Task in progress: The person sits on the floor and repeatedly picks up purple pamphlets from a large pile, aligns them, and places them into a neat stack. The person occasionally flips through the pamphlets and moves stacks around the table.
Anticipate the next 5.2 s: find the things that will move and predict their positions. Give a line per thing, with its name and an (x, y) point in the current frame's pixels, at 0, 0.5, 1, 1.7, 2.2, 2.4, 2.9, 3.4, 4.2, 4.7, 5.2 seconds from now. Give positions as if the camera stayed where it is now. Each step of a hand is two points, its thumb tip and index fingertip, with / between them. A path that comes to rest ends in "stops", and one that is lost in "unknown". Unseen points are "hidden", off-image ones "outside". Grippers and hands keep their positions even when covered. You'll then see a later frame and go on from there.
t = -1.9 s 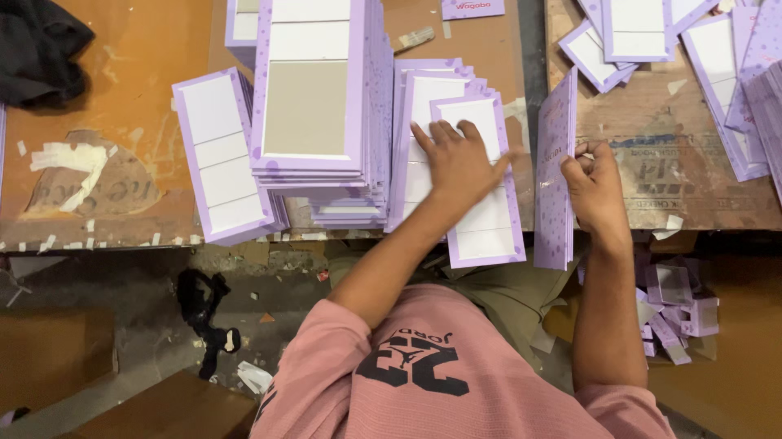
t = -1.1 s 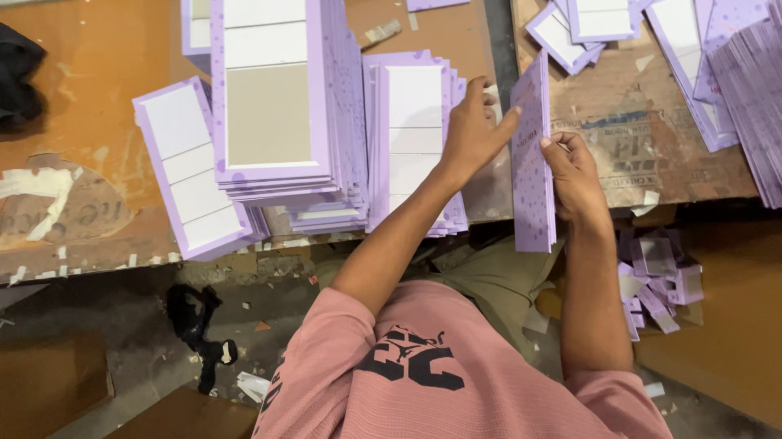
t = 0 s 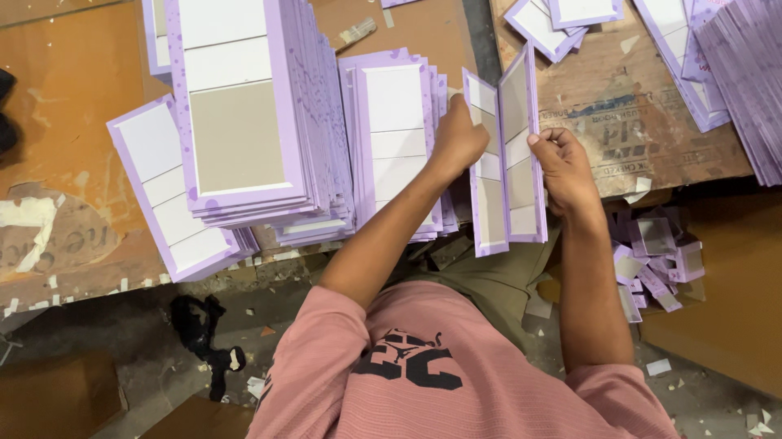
purple pamphlet with two grey panels: (485, 165) (449, 72) (436, 130) (388, 156) (381, 147) stops
purple pamphlet with grey and white panels: hidden hidden hidden hidden hidden hidden hidden hidden (480, 142) (512, 125) hidden
purple pamphlet with grey and white panels: (523, 146) (528, 157) (520, 154) (512, 151) (504, 149) (498, 146) (491, 143) (490, 138) (508, 142) (485, 88) (533, 145)
left hand: (480, 125)/(467, 105) (406, 46)/(402, 45) (412, 155)/(400, 152) (427, 227)/(429, 218) (466, 244)/(474, 252) (494, 223)/(487, 216) (498, 190)/(482, 170) (501, 173)/(489, 163) (488, 158)/(477, 157) (526, 174)/(500, 116) (419, 141)/(385, 101)
right hand: (534, 137)/(540, 138) (542, 140)/(542, 134) (543, 144)/(548, 132) (538, 142)/(544, 129) (527, 139)/(533, 126) (511, 136)/(515, 119) (498, 138)/(502, 119) (493, 140)/(497, 124) (521, 135)/(525, 118) (520, 157)/(518, 137) (546, 155)/(544, 127)

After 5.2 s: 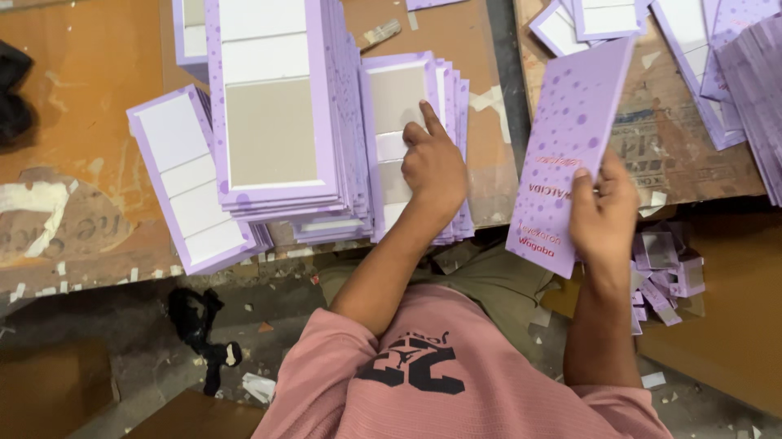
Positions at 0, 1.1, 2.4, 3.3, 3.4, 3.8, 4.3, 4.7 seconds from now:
purple pamphlet with grey and white panels: hidden (537, 172) (493, 183) (317, 216) (388, 232) (471, 197) (412, 219) (422, 229)
purple pamphlet with grey and white panels: (568, 156) (541, 178) (583, 184) (596, 130) (540, 164) (595, 135) (524, 137) hidden
left hand: (448, 142)/(418, 99) (548, 143)/(533, 111) (491, 156)/(459, 107) (304, 218)/(297, 193) (364, 235)/(362, 203) (440, 206)/(443, 207) (386, 238)/(392, 219) (395, 234)/(392, 203)
right hand: (581, 168)/(582, 139) (546, 178)/(556, 146) (618, 186)/(607, 171) (644, 130)/(646, 111) (582, 168)/(579, 149) (600, 160)/(674, 140) (537, 124)/(560, 96) (498, 181)/(472, 158)

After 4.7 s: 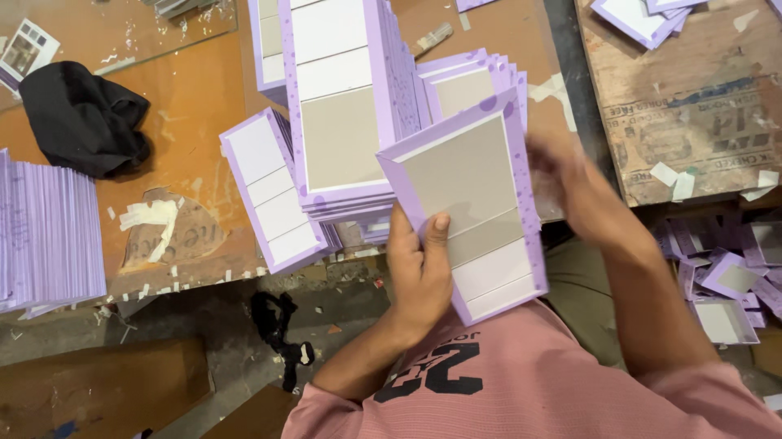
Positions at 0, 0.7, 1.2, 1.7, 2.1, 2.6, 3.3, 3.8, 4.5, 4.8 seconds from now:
stack of purple pamphlets: (477, 98) (472, 151) (474, 148) (471, 147) (482, 134) (469, 141) (489, 148) (537, 142) (515, 124) (512, 110)
purple pamphlet with grey and white panels: (470, 207) (476, 147) (479, 139) (475, 140) (496, 124) (484, 133) (500, 137) (552, 125) hidden hidden
left hand: (444, 213)/(439, 185) (457, 252)/(433, 245) (465, 241)/(453, 239) (479, 254)/(438, 225) (486, 237)/(438, 203) (470, 217)/(457, 202) (491, 225)/(494, 227) (525, 202)/(523, 215) (512, 135)/(481, 136) (536, 102)/(482, 95)
right hand: (546, 156)/(517, 139) (495, 155)/(531, 120) (496, 161)/(519, 157) (501, 160)/(513, 163) (518, 142)/(542, 141) (507, 156)/(522, 156) (523, 164)/(550, 170) (572, 167)/(618, 141) (519, 199)/(570, 114) (511, 209)/(560, 122)

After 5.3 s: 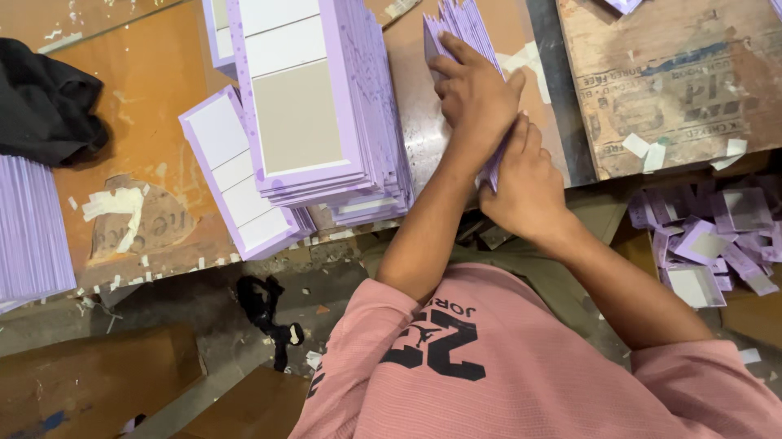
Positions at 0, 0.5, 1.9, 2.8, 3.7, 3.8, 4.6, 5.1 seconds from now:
stack of purple pamphlets: (474, 85) (504, 87) (547, 97) (527, 97) (535, 131) (546, 142) (552, 131) (550, 131)
left hand: (520, 69)/(435, 30) (527, 44)/outside (551, 141)/(496, 57) (523, 155)/(483, 110) (533, 172)/(487, 117) (533, 172)/(490, 118) (526, 181)/(493, 120) (524, 183)/(491, 131)
right hand: (486, 188)/(527, 115) (532, 134)/(566, 55) (548, 152)/(592, 61) (511, 166)/(514, 137) (517, 170)/(533, 134) (518, 172)/(532, 133) (522, 169)/(542, 141) (520, 172)/(538, 144)

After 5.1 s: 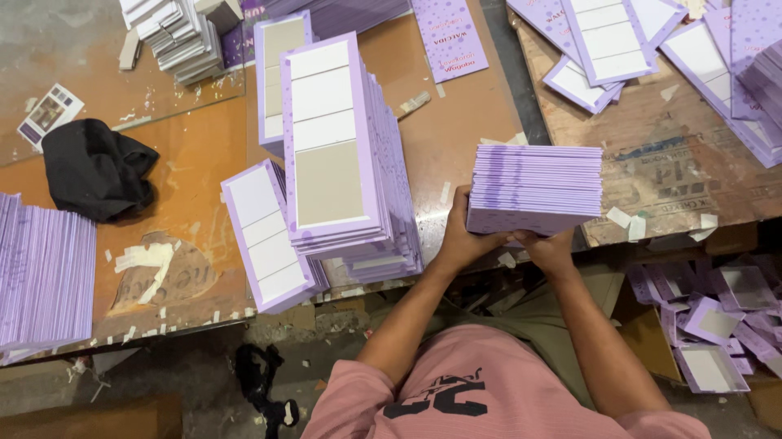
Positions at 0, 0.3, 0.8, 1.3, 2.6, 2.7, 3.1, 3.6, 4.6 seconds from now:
stack of purple pamphlets: (535, 193) (542, 184) (573, 205) (574, 204) (551, 185) (553, 187) (558, 171) (561, 200) (563, 196)
left hand: (514, 235)/(485, 191) (518, 231)/(486, 197) (520, 222)/(518, 204) (539, 238)/(542, 220) (485, 207)/(496, 160) (485, 208)/(495, 168) (499, 203)/(496, 182) (495, 217)/(497, 183) (499, 209)/(499, 184)
right hand: (512, 228)/(526, 205) (517, 219)/(541, 199) (570, 225)/(591, 208) (581, 220)/(599, 211) (518, 222)/(534, 193) (519, 223)/(536, 197) (524, 224)/(547, 202) (520, 234)/(543, 211) (527, 238)/(541, 220)

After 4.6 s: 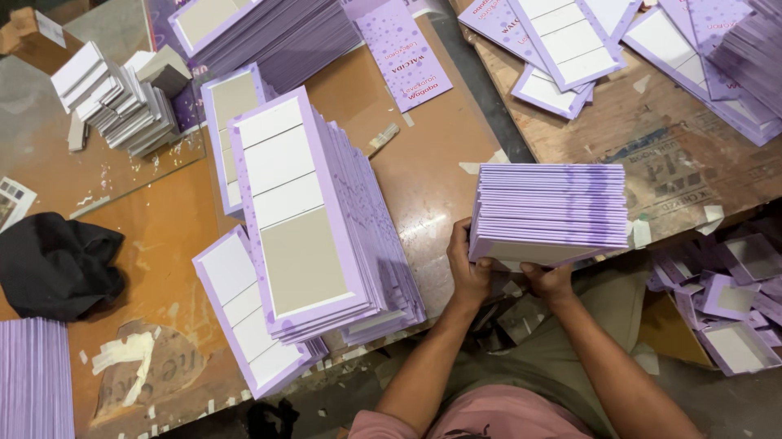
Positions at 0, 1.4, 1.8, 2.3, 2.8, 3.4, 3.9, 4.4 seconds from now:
stack of purple pamphlets: (549, 217) (530, 219) (530, 221) (535, 241) (523, 235) (539, 269) (530, 218) (531, 196)
left hand: (486, 259)/(480, 220) (489, 278)/(486, 237) (499, 281)/(490, 237) (514, 299)/(505, 238) (499, 289)/(500, 241) (529, 331)/(498, 245) (506, 279)/(494, 230) (512, 266)/(490, 223)
right hand: (522, 262)/(532, 237) (517, 267)/(527, 241) (525, 272)/(534, 239) (540, 276)/(543, 241) (532, 280)/(537, 246) (543, 304)/(554, 251) (543, 247)/(543, 224) (546, 236)/(541, 206)

